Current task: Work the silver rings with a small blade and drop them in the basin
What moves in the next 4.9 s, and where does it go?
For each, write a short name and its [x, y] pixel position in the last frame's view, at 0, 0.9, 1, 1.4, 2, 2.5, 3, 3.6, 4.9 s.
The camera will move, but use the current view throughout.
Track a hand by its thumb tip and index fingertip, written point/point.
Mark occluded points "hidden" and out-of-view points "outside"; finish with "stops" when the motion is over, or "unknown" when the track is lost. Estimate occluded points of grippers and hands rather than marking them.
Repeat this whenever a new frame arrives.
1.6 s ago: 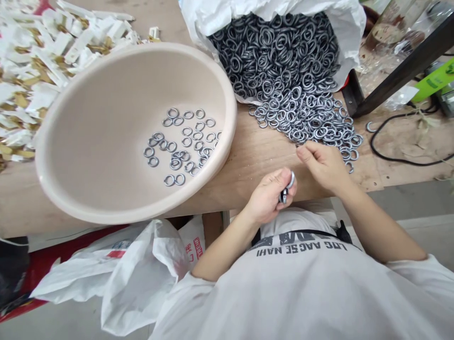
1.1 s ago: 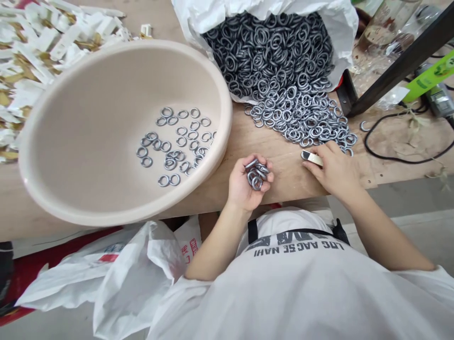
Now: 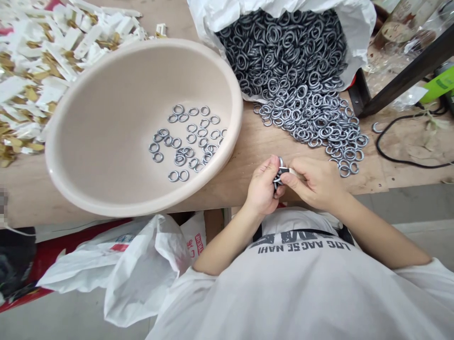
small blade with cream handle: [286, 171] [308, 136] [305, 143] [300, 153] [290, 173] [306, 157] [308, 167] [305, 154] [301, 162]
bunch of silver rings: [278, 178] [260, 174] [268, 175] [275, 166] [278, 176] [280, 176] [276, 169] [279, 181] [284, 182]
left hand: [280, 152]/[280, 170] [259, 146]/[266, 161] [269, 149]/[273, 162] [283, 157]/[284, 162] [281, 163]/[285, 176] [278, 162]/[281, 176] [276, 156]/[280, 165] [281, 160]/[284, 176] [288, 166]/[285, 182]
right hand: [282, 177]/[294, 183] [298, 139]/[302, 143] [291, 145]/[297, 154] [284, 157]/[291, 166] [286, 178]/[308, 184] [296, 168]/[305, 173] [288, 165]/[290, 166] [293, 159]/[295, 168] [296, 166]/[293, 162]

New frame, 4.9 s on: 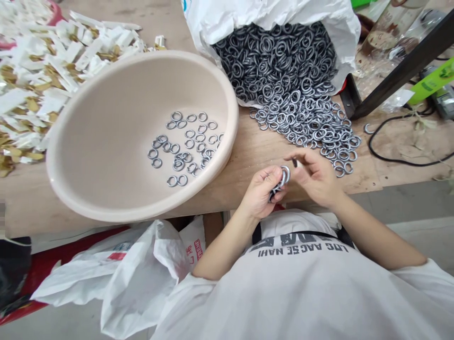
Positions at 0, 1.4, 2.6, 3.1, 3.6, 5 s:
small blade with cream handle: [295, 163] [317, 119] [303, 141] [257, 160] [303, 153] [281, 174]
left hand: [282, 168]/[281, 183] [278, 126]/[263, 115] unknown
right hand: [290, 167]/[288, 164] [315, 120]/[311, 107] [302, 139]/[293, 137] [266, 157]/[252, 148] [292, 155]/[280, 148] [279, 174]/[288, 179]

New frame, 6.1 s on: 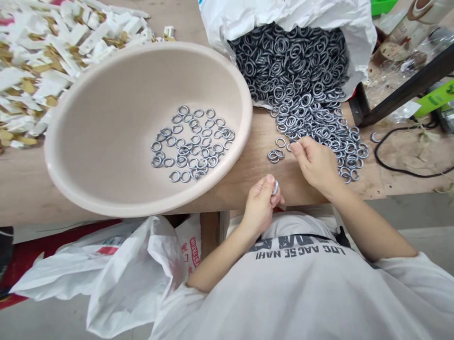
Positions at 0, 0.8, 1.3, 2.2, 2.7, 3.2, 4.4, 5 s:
small blade with cream handle: [291, 144] [296, 172] [296, 170] [282, 165] [291, 160] [311, 163] [274, 156] [305, 163]
bunch of silver rings: [275, 187] [281, 170] [282, 175] [271, 184] [271, 172] [290, 175] [252, 185] [290, 170]
left hand: [273, 170]/[273, 191] [287, 161]/[286, 175] [282, 155]/[281, 179] [270, 167]/[273, 186] [269, 161]/[275, 165] [292, 160]/[290, 176] [251, 164]/[257, 174] [295, 163]/[290, 179]
right hand: [285, 150]/[290, 156] [283, 178]/[281, 163] [291, 173]/[294, 179] [270, 164]/[278, 165] [273, 166]/[283, 171] [288, 181]/[295, 167] [277, 160]/[276, 157] [290, 166]/[291, 164]

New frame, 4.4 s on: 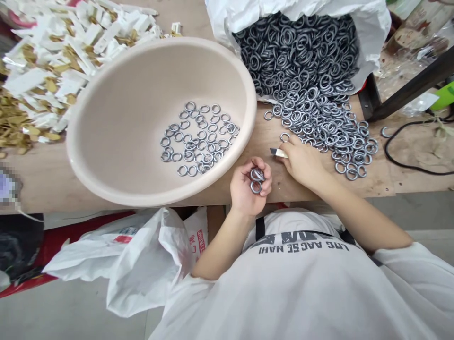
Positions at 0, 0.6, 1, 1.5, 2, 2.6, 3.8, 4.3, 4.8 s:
small blade with cream handle: [279, 152] [309, 158] [300, 166] [301, 171] [283, 136] [302, 160] [295, 139] [303, 149] [310, 162]
bunch of silver rings: [256, 179] [294, 165] [290, 171] [294, 167] [265, 178] [291, 176] [289, 189] [278, 179] [294, 178]
left hand: [255, 159]/[261, 168] [300, 157]/[294, 175] [297, 157]/[291, 174] [301, 162]/[294, 179] [269, 164]/[273, 166] [292, 152]/[294, 171] [286, 164]/[284, 187] [284, 158]/[291, 165] [295, 152]/[295, 170]
right hand: [281, 155]/[281, 153] [294, 160]/[295, 160] [302, 166]/[302, 173] [299, 167]/[309, 179] [285, 141]/[286, 137] [289, 165]/[293, 157] [291, 147]/[297, 156] [291, 151]/[291, 160] [295, 164]/[293, 162]

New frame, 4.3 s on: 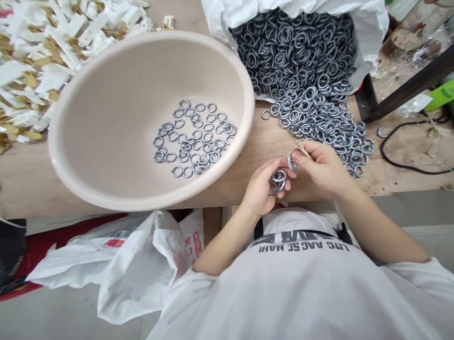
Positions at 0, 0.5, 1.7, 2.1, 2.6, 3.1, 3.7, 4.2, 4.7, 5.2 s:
small blade with cream handle: [302, 149] [309, 162] [310, 140] [312, 159] [319, 159] [297, 160] [290, 146] [315, 156] [302, 169] [306, 139]
bunch of silver rings: [277, 180] [293, 179] [273, 177] [294, 181] [292, 180] [292, 187] [260, 176] [295, 172] [291, 177] [295, 193]
left hand: [283, 159]/[290, 166] [295, 153]/[294, 171] [276, 158]/[283, 164] [300, 155]/[298, 170] [300, 156]/[297, 172] [299, 169]/[296, 186] [262, 154]/[265, 165] [295, 156]/[296, 169] [299, 153]/[293, 170] [297, 168]/[292, 186]
right hand: [290, 152]/[290, 161] [294, 165]/[292, 163] [302, 144]/[305, 148] [297, 160]/[292, 155] [303, 163]/[297, 159] [296, 161]/[308, 174] [287, 150]/[287, 146] [298, 161]/[303, 164] [297, 174]/[306, 178] [300, 144]/[311, 161]

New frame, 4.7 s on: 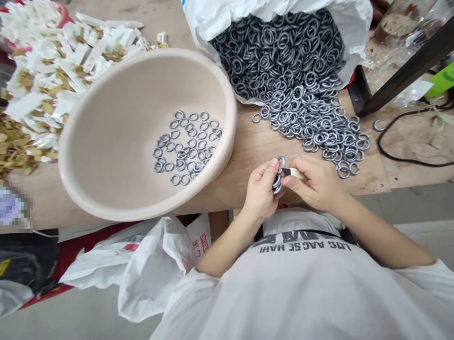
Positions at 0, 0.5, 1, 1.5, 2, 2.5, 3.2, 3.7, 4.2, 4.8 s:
small blade with cream handle: [289, 172] [292, 141] [260, 128] [295, 157] [295, 168] [299, 162] [287, 170] [277, 147] [282, 171] [293, 159]
bunch of silver rings: [277, 180] [282, 196] [247, 183] [278, 182] [277, 187] [270, 187] [271, 191] [245, 183] [253, 171] [275, 178]
left hand: [281, 157]/[281, 173] [281, 172]/[280, 190] [247, 165]/[254, 169] [286, 163]/[285, 173] [281, 163]/[285, 180] [274, 165]/[280, 176] [279, 173]/[280, 182] [251, 170]/[249, 171] [252, 151]/[254, 155] [282, 164]/[283, 162]
right hand: [282, 178]/[295, 180] [285, 147]/[300, 162] [263, 129]/[264, 127] [283, 159]/[284, 165] [277, 179]/[279, 168] [283, 169]/[291, 171] [286, 170]/[304, 181] [277, 152]/[278, 151] [273, 177]/[278, 174] [282, 159]/[284, 162]

